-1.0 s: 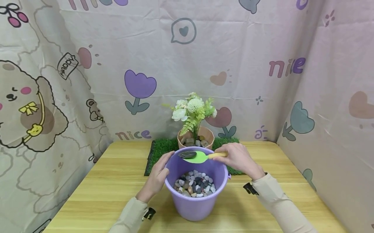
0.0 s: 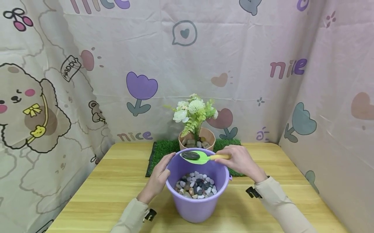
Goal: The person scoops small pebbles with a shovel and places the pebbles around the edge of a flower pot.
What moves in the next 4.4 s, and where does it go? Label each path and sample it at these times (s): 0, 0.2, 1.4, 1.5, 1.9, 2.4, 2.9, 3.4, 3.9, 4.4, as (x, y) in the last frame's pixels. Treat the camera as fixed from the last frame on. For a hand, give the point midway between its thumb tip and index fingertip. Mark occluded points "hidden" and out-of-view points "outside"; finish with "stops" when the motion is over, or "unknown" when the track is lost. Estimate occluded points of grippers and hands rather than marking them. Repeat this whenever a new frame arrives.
green shovel with orange handle: (206, 158) (207, 159) (214, 140) (213, 139) (213, 139) (214, 136) (214, 144) (209, 166) (206, 189) (197, 191)
dark oblong pebble: (191, 156) (192, 157) (200, 139) (199, 140) (200, 146) hidden hidden hidden hidden hidden
right hand: (212, 160) (213, 160) (219, 141) (218, 140) (216, 139) (218, 136) (219, 145) (214, 165) (211, 183) (200, 190)

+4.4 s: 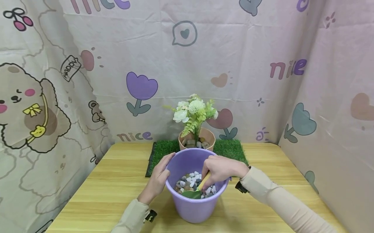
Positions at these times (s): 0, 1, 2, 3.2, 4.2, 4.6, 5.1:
green shovel with orange handle: (198, 191) (206, 165) (208, 174) (204, 166) (203, 163) (205, 160) (215, 143)
large gray-brown pebble: hidden (197, 175) (195, 172) (187, 163) (185, 158) (187, 155) (199, 137)
right hand: (200, 190) (209, 166) (213, 173) (208, 167) (209, 165) (213, 162) (221, 146)

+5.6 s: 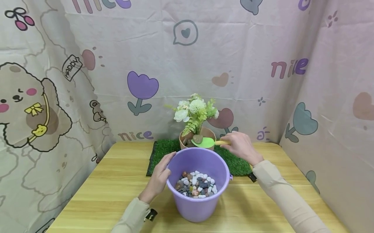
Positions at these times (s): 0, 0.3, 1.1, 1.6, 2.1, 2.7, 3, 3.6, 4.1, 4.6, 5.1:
green shovel with orange handle: (212, 142) (210, 143) (210, 142) (213, 139) (211, 150) (206, 172) (205, 173) (203, 169) (202, 167) (199, 166) (201, 175)
right hand: (217, 144) (215, 145) (213, 143) (218, 141) (217, 151) (210, 170) (209, 172) (206, 170) (204, 167) (203, 165) (204, 172)

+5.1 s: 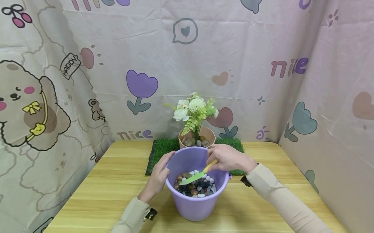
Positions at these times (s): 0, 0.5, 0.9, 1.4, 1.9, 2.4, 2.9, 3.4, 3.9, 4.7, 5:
green shovel with orange handle: (200, 174) (196, 174) (200, 171) (200, 170) (198, 169) (199, 167) (200, 163) (200, 163) (199, 162) (204, 160) (212, 156)
small reddish-brown pebble: (179, 178) (179, 178) (182, 174) (184, 174) (184, 174) (183, 171) (182, 165) (180, 165) (179, 164) (186, 161) (194, 155)
right hand: (203, 171) (200, 171) (203, 170) (203, 167) (200, 167) (201, 165) (204, 160) (204, 160) (204, 160) (211, 159) (218, 155)

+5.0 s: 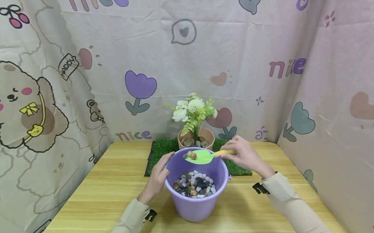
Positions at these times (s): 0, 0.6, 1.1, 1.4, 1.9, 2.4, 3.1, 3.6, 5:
green shovel with orange handle: (211, 156) (216, 145) (216, 145) (216, 145) (216, 145) (220, 144) (227, 145) (238, 153) hidden
small reddish-brown pebble: (193, 156) (206, 145) (205, 144) (205, 142) hidden hidden hidden hidden hidden
right hand: (218, 155) (223, 145) (222, 145) (221, 145) (222, 145) (226, 145) (235, 153) (243, 165) unknown

